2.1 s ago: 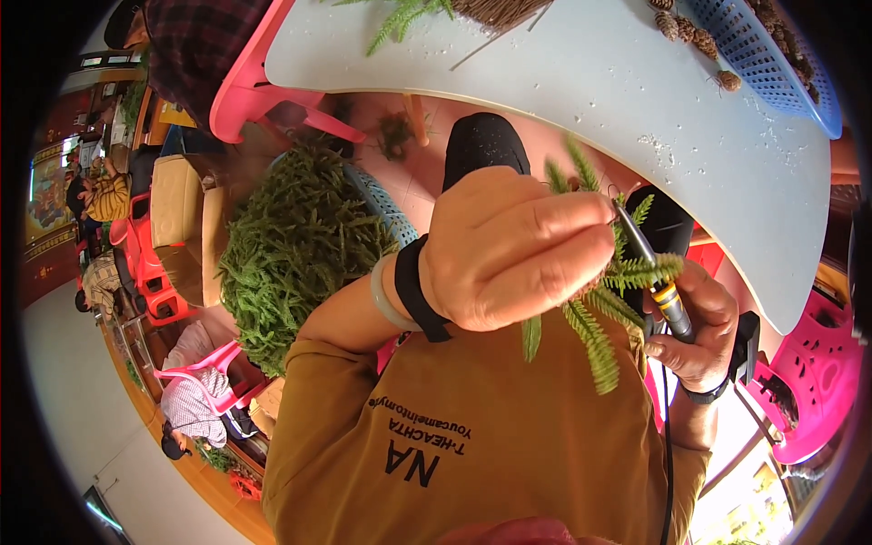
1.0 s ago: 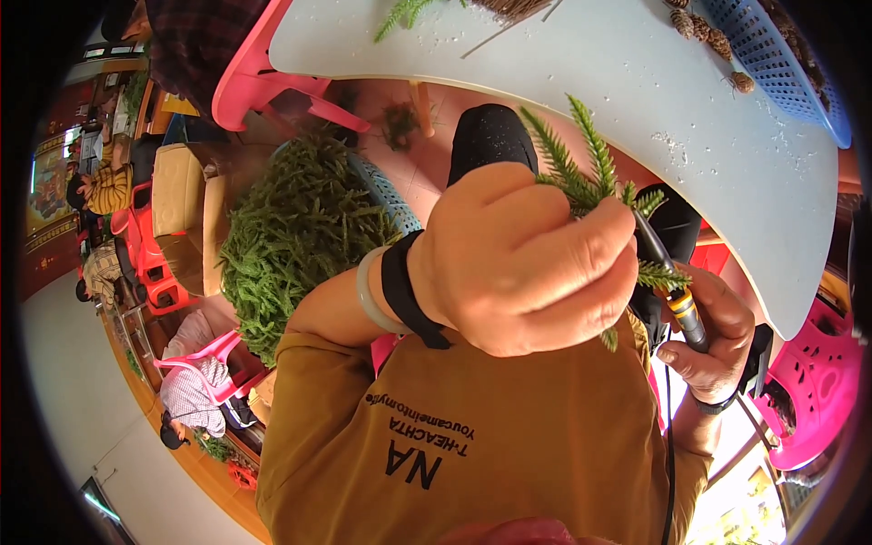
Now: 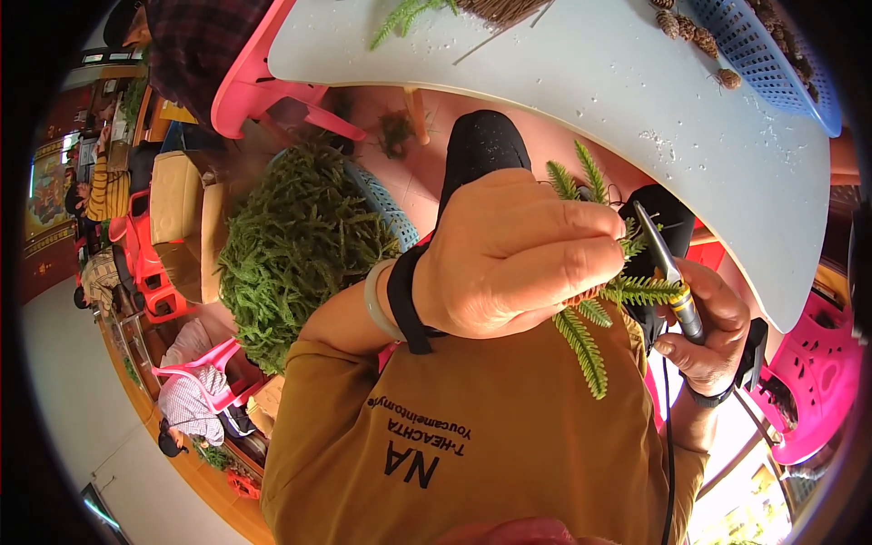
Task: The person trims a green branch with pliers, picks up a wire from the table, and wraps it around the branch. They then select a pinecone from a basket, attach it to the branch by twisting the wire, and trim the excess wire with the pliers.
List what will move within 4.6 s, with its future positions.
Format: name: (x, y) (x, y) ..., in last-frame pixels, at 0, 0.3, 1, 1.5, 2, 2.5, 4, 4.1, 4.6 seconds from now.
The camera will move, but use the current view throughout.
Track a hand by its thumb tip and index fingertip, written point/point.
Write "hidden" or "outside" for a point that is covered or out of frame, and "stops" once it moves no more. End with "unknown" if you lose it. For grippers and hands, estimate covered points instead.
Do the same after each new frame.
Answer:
green branch with pinecone: (597, 286) (597, 288) (577, 260) (589, 271) (597, 281) (603, 262) (598, 244) (596, 245) (599, 235)
yellow and black pliers: (673, 283) (671, 285) (669, 250) (695, 282) (678, 288) (672, 269) (660, 248) (656, 246) (648, 247)
left hand: (582, 256)/(609, 252) (588, 254)/(610, 252) (566, 240)/(600, 210) (569, 236)/(598, 226) (586, 246)/(608, 243) (580, 236)/(607, 217) (582, 216)/(606, 196) (577, 217)/(604, 196) (580, 210)/(601, 188)
right hand: (657, 359)/(674, 266) (648, 349)/(676, 263) (691, 270)/(709, 231) (673, 354)/(691, 252) (677, 373)/(675, 263) (666, 349)/(672, 249) (655, 330)/(656, 234) (647, 324)/(655, 228) (630, 305)/(657, 225)

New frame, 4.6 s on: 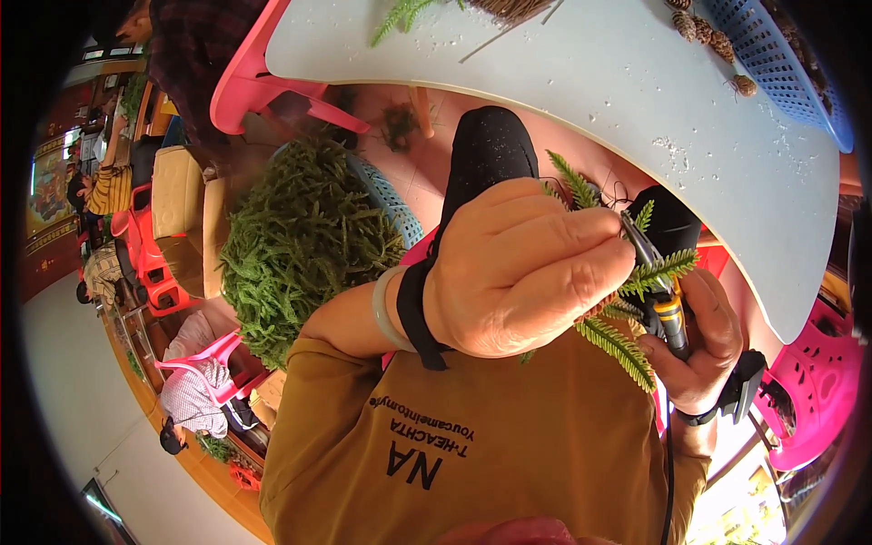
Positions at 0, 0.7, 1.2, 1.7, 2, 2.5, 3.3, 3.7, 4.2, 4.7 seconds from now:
green branch with pinecone: (616, 294) (583, 363) (540, 391) (572, 375) (572, 363) (559, 347) (554, 339) (539, 334) (510, 309) (503, 351)
yellow and black pliers: (662, 289) (672, 318) (675, 347) (689, 337) (688, 335) (680, 326) (673, 322) (673, 320) (663, 310) (661, 330)
left hand: (597, 259)/(625, 248) (586, 319)/(613, 313) (573, 404)/(608, 332) (627, 378)/(639, 285) (633, 366)/(650, 278) (603, 371)/(621, 291) (594, 383)/(633, 273) (582, 362)/(622, 272) (564, 336)/(587, 231) (558, 363)/(581, 256)
right hand: (638, 345)/(675, 267) (654, 400)/(681, 298) (648, 382)/(685, 309) (665, 369)/(704, 307) (661, 379)/(702, 312) (647, 370)/(691, 302) (645, 366)/(686, 296) (657, 350)/(690, 289) (652, 326)/(677, 277) (635, 361)/(673, 300)

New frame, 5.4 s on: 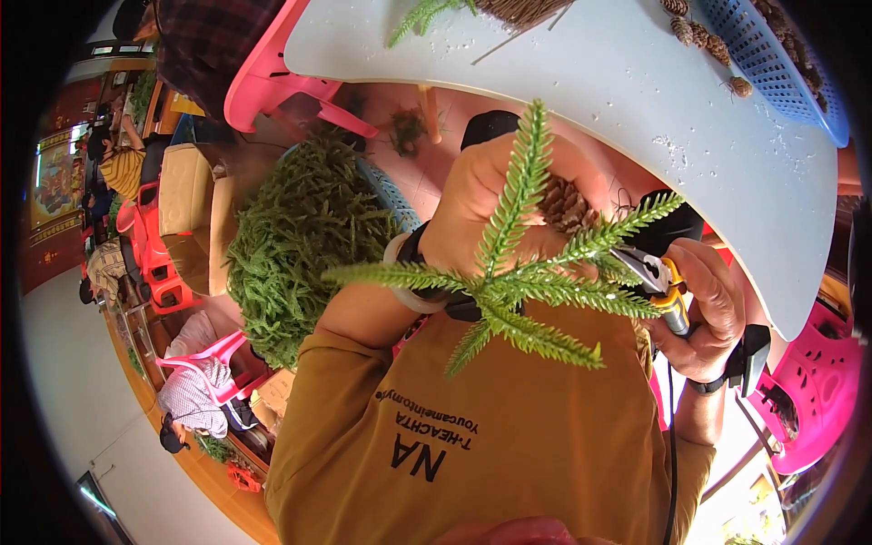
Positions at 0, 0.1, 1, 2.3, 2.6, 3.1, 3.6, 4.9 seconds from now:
green branch with pinecone: (538, 267) (540, 264) (576, 267) (521, 211) (505, 214) (507, 177) (517, 156) (477, 318)
yellow and black pliers: (662, 281) (663, 279) (706, 299) (632, 316) (626, 310) (616, 287) (628, 274) (670, 272)
left hand: (579, 272)/(597, 196) (582, 260)/(598, 191) (567, 247)/(573, 236) (529, 288)/(527, 290) (516, 268)/(533, 298) (506, 233)/(531, 248) (522, 215)/(543, 229) (494, 306)/(521, 187)
right hand: (643, 312)/(670, 252) (647, 309)/(672, 252) (666, 356)/(711, 260) (605, 372)/(636, 288) (598, 364)/(629, 283) (595, 343)/(622, 260) (610, 325)/(638, 244) (666, 290)/(695, 216)

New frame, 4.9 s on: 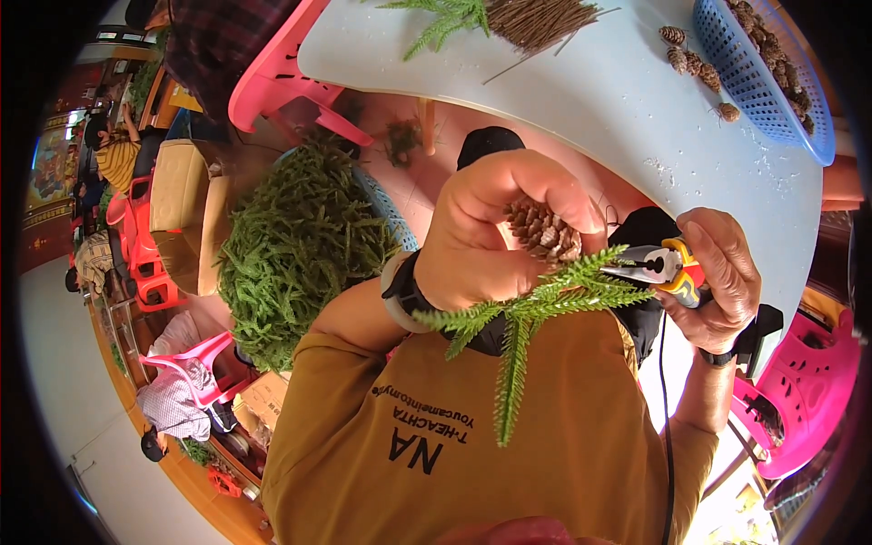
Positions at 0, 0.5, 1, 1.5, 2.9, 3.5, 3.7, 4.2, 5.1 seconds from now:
green branch with pinecone: (545, 286) (534, 274) (535, 193) (521, 202) (564, 229) (535, 181) (541, 188) (537, 174) (537, 179)
yellow and black pliers: (665, 267) (659, 260) (653, 299) (625, 305) (634, 268) (620, 280) (621, 281) (621, 274) (628, 279)
left hand: (555, 278)/(580, 195) (545, 263)/(564, 203) (534, 241)/(549, 250) (525, 262)/(534, 264) (547, 244)/(553, 250) (546, 237)/(552, 237) (548, 230)/(556, 226) (543, 217)/(549, 222) (535, 214)/(544, 227)
right hand: (660, 284)/(684, 223) (640, 299)/(670, 230) (643, 377)/(654, 275) (616, 390)/(622, 290) (616, 321)/(642, 243) (603, 343)/(615, 269) (601, 342)/(619, 266) (610, 343)/(613, 263) (611, 331)/(628, 252)

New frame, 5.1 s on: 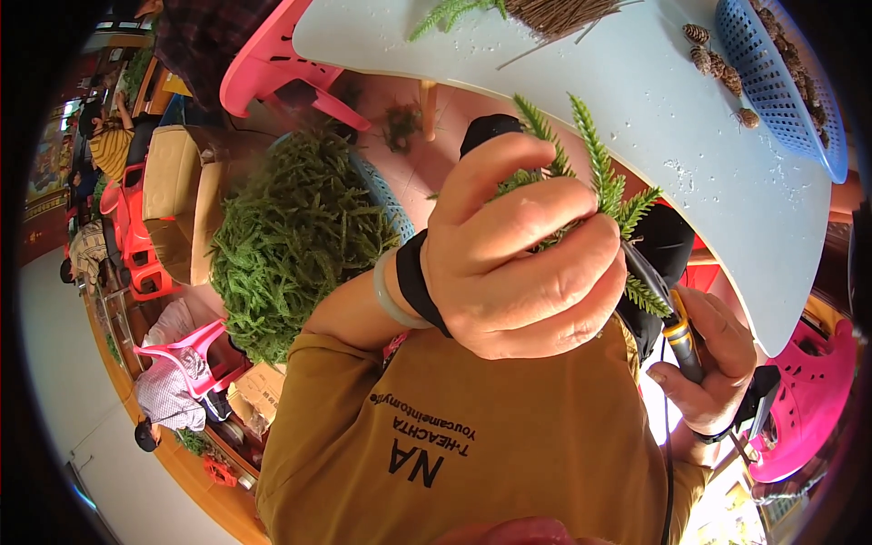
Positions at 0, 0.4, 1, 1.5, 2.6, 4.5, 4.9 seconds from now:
green branch with pinecone: (599, 202) (612, 211) (622, 232) (592, 258) hidden hidden hidden
yellow and black pliers: (673, 316) (672, 312) (676, 310) (665, 300) (798, 280) (775, 229) (787, 217)
left hand: (592, 246)/(605, 266) (584, 236)/(601, 251) (584, 243)/(598, 252) (579, 225)/(574, 223) unknown
right hand: (648, 371)/(677, 286) (648, 356)/(681, 278) (652, 368)/(680, 279) (641, 333)/(663, 261) unknown

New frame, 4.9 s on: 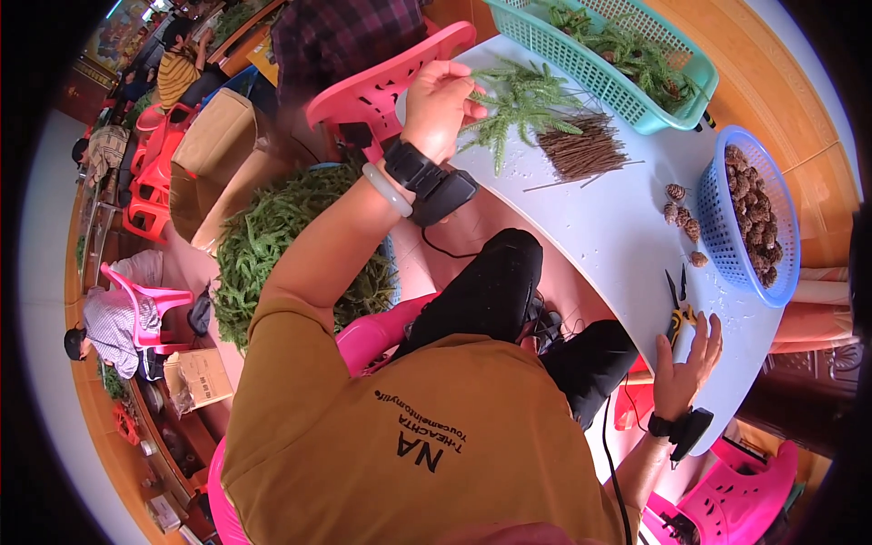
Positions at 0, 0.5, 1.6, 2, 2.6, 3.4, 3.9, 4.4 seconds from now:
green pine branch: (507, 109) (619, 241) (676, 303) (669, 304) (665, 279) (676, 264) (646, 278) (676, 257)
small brown pinecone: (698, 259) (698, 259) (698, 259) (698, 259) (698, 259) (698, 259) (690, 252) (705, 284)
left hand: (468, 80)/(469, 72) (582, 165)/(601, 156) (651, 334)/(670, 315) (640, 336)/(659, 316) (646, 294)/(649, 283) (666, 259)/(667, 255) (642, 256)/(649, 255) (661, 232)/(667, 235)
right hand: (668, 341)/(703, 314) (668, 362)/(698, 317) (687, 324)/(687, 305) (686, 320)/(680, 308) (688, 301)/(674, 280) (725, 269)/(731, 255) (709, 255)/(713, 238) (721, 266)/(729, 257)

